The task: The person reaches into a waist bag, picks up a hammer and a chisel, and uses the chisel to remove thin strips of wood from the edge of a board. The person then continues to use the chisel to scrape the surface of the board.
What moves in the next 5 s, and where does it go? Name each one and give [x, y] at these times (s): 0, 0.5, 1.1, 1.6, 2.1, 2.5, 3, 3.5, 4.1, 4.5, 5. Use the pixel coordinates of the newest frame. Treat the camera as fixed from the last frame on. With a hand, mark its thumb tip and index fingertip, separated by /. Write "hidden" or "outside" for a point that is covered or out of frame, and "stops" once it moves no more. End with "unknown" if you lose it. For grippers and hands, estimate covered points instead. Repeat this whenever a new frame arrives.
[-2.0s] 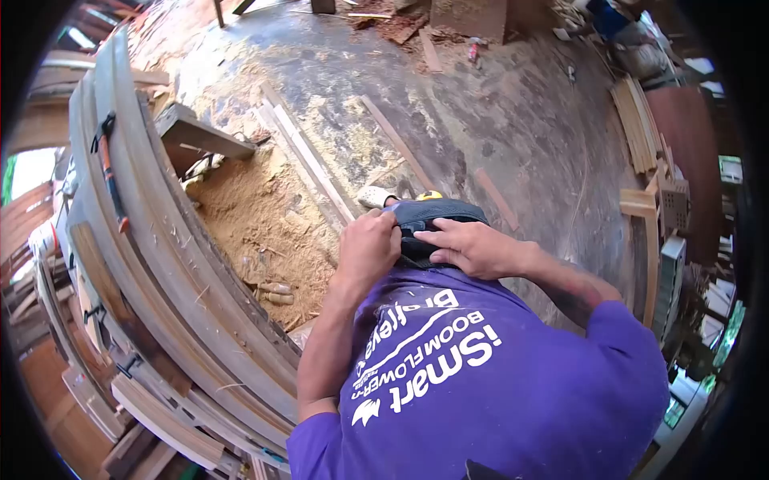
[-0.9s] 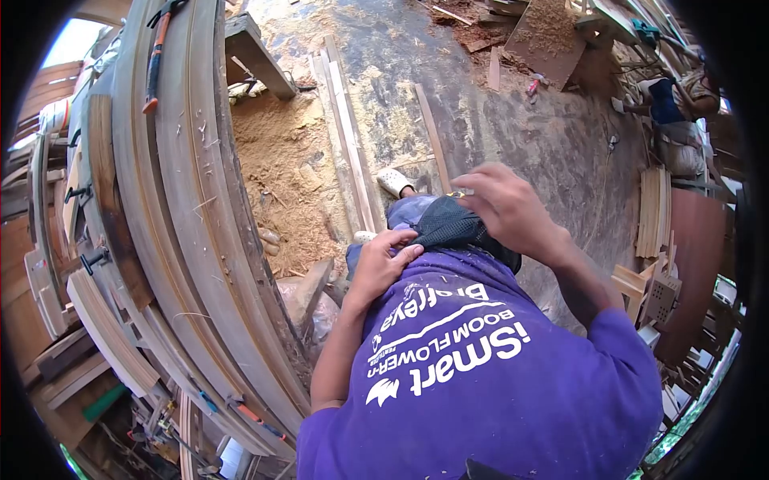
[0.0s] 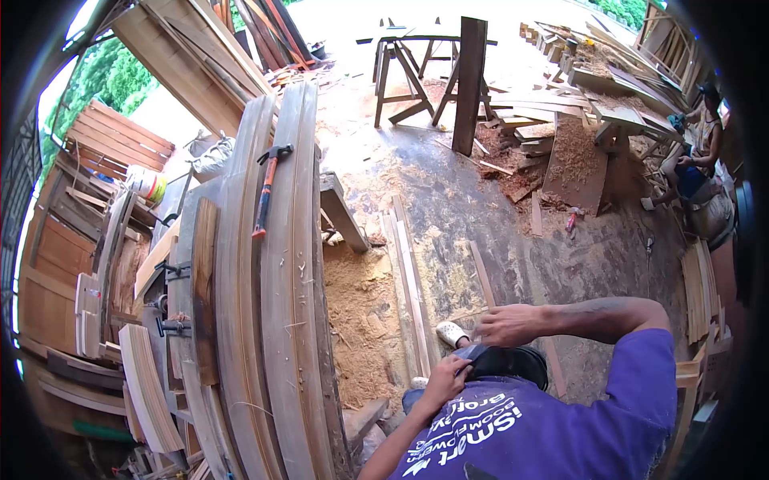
left hand: [470, 369]/[471, 362] [468, 370]/[471, 361] [468, 389]/[461, 356] [471, 389]/[467, 374] [498, 379]/[499, 366] [517, 380]/[520, 375] [474, 390]/[479, 384] [440, 393]/[440, 385] [380, 447]/[378, 441] outside unknown
right hand: [494, 346]/[488, 341] [560, 367]/[556, 361] [554, 399]/[553, 393] [503, 333]/[503, 333] [503, 361]/[512, 362] [516, 382]/[511, 385] [525, 378]/[524, 374] [496, 459]/[477, 465] [500, 398]/[492, 381] [477, 420]/[471, 400] unknown

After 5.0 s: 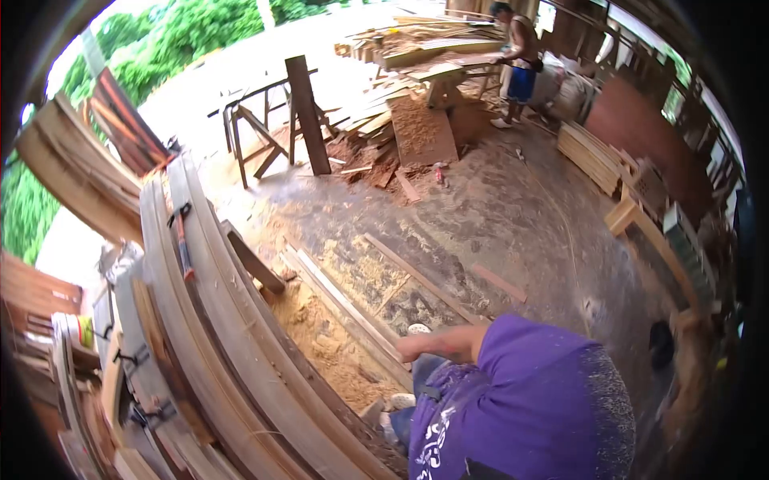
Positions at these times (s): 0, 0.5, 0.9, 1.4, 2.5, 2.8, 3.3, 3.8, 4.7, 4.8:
orange and blue claw hammer: outside outside outside [459, 429] outside stops
blue-handled chisel: outside outside outside outside outside outside outside [397, 449] [384, 455] [388, 453]

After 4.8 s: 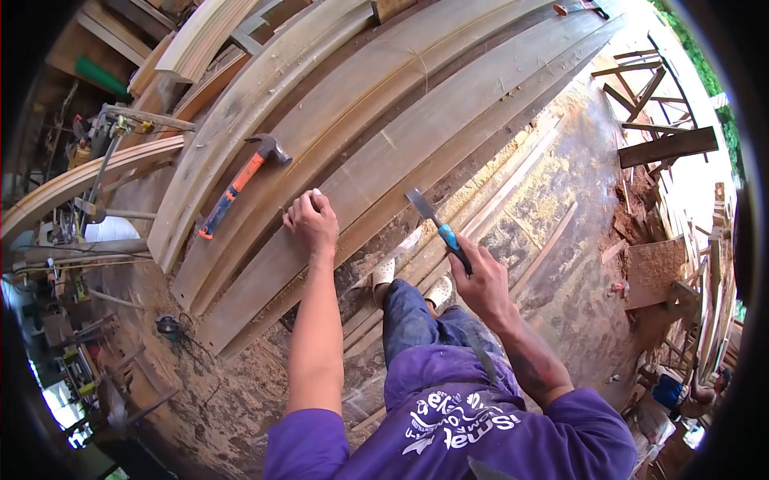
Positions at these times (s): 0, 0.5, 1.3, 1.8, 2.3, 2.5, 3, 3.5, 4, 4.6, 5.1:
blue-handled chisel: [441, 228] [439, 227] [452, 233] [430, 215] [438, 204] [430, 213] [418, 223] [400, 240] [389, 252] [351, 278] [360, 267]
right hand: [449, 254]/[454, 230] [444, 251]/[441, 227] [469, 249]/[459, 251] [453, 247]/[455, 228] [447, 246]/[447, 230] [439, 251]/[438, 236] [436, 258]/[436, 243] [423, 270]/[424, 253] [415, 278]/[416, 262] [395, 286]/[397, 270] [402, 285]/[405, 270]

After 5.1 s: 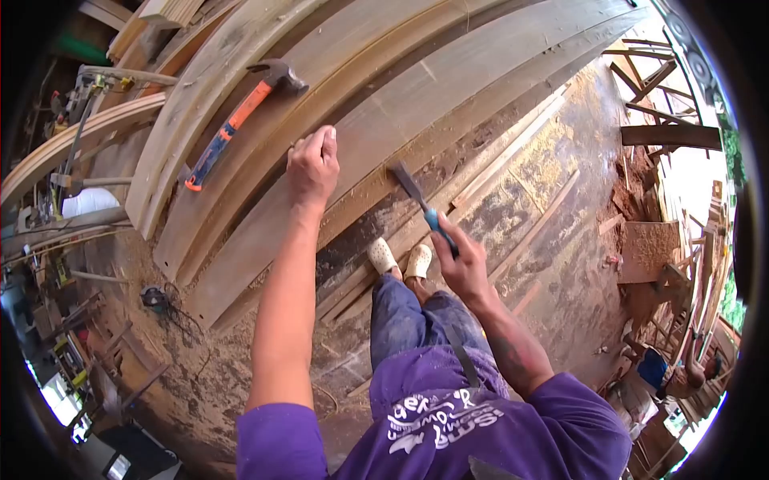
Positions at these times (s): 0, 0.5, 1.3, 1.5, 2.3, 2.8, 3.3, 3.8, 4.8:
blue-handled chisel: [427, 211] [406, 221] [391, 229] [396, 234] [385, 252] [370, 255] [368, 245] [356, 252] [352, 264]
left hand: [332, 131]/[331, 129] [282, 170]/[278, 178] [275, 173]/[272, 189] [274, 174]/[270, 189] [273, 170]/[270, 186] [272, 170]/[269, 186] [272, 173]/[272, 189] [271, 172]/[271, 188] [235, 227]/[233, 221]
right hand: [438, 239]/[441, 222] [415, 251]/[417, 231] [401, 259]/[404, 239] [404, 262]/[406, 243] [386, 267]/[388, 248] [375, 274]/[378, 255] [374, 275]/[378, 256] [365, 279]/[367, 261] [361, 290]/[362, 273]

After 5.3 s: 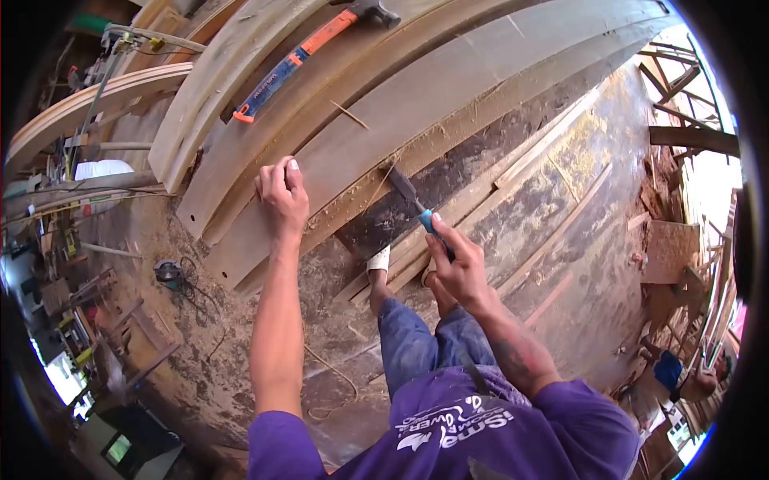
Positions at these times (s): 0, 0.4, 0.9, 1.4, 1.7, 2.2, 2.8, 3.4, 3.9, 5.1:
blue-handled chisel: [423, 214] [420, 227] [413, 215] [410, 228] [404, 220] [405, 220] [388, 231] [395, 227] [389, 230] [381, 237]
left hand: [293, 166]/[291, 159] [291, 166]/[291, 161] [292, 165]/[291, 159] [291, 165]/[291, 159] [291, 165]/[290, 159] [291, 164]/[291, 159] [246, 201]/[244, 208] [247, 207]/[245, 217] [245, 202]/[245, 214] [245, 201]/[244, 210]
right hand: [432, 250]/[436, 230] [428, 246]/[431, 226] [419, 244]/[424, 223] [417, 252]/[420, 232] [409, 251]/[414, 233] [419, 243]/[417, 223] [401, 262]/[404, 243] [405, 264]/[409, 242] [399, 269]/[402, 250] [389, 268]/[394, 249]

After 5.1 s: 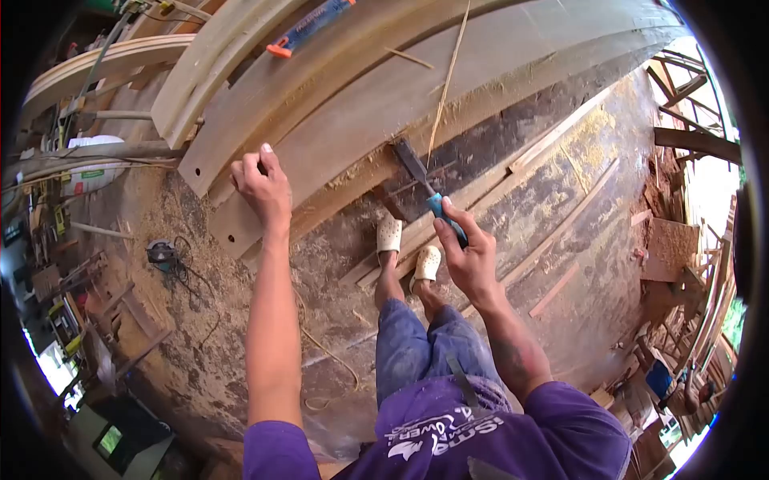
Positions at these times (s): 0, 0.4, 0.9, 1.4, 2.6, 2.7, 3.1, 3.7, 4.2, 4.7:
blue-handled chisel: [433, 196] [429, 207] [424, 198] [417, 199] [403, 216] [406, 221] [423, 217] [538, 398] [478, 404] [489, 425]
left hand: [268, 150]/[265, 162] [268, 147]/[266, 159] [268, 147]/[265, 160] [268, 147]/[265, 160] [269, 144]/[266, 157] [269, 147]/[265, 160] [266, 148]/[261, 162] [362, 166]/[344, 153] [374, 156]/[359, 145] [403, 149]/[407, 87]
right hand: [440, 230]/[446, 210] [436, 236]/[440, 213] [443, 225]/[438, 206] [432, 234]/[435, 214] [412, 246]/[415, 226] [409, 248]/[414, 229] [439, 247]/[430, 226] [519, 403]/[513, 396] [455, 411]/[454, 401] [469, 429]/[465, 420]

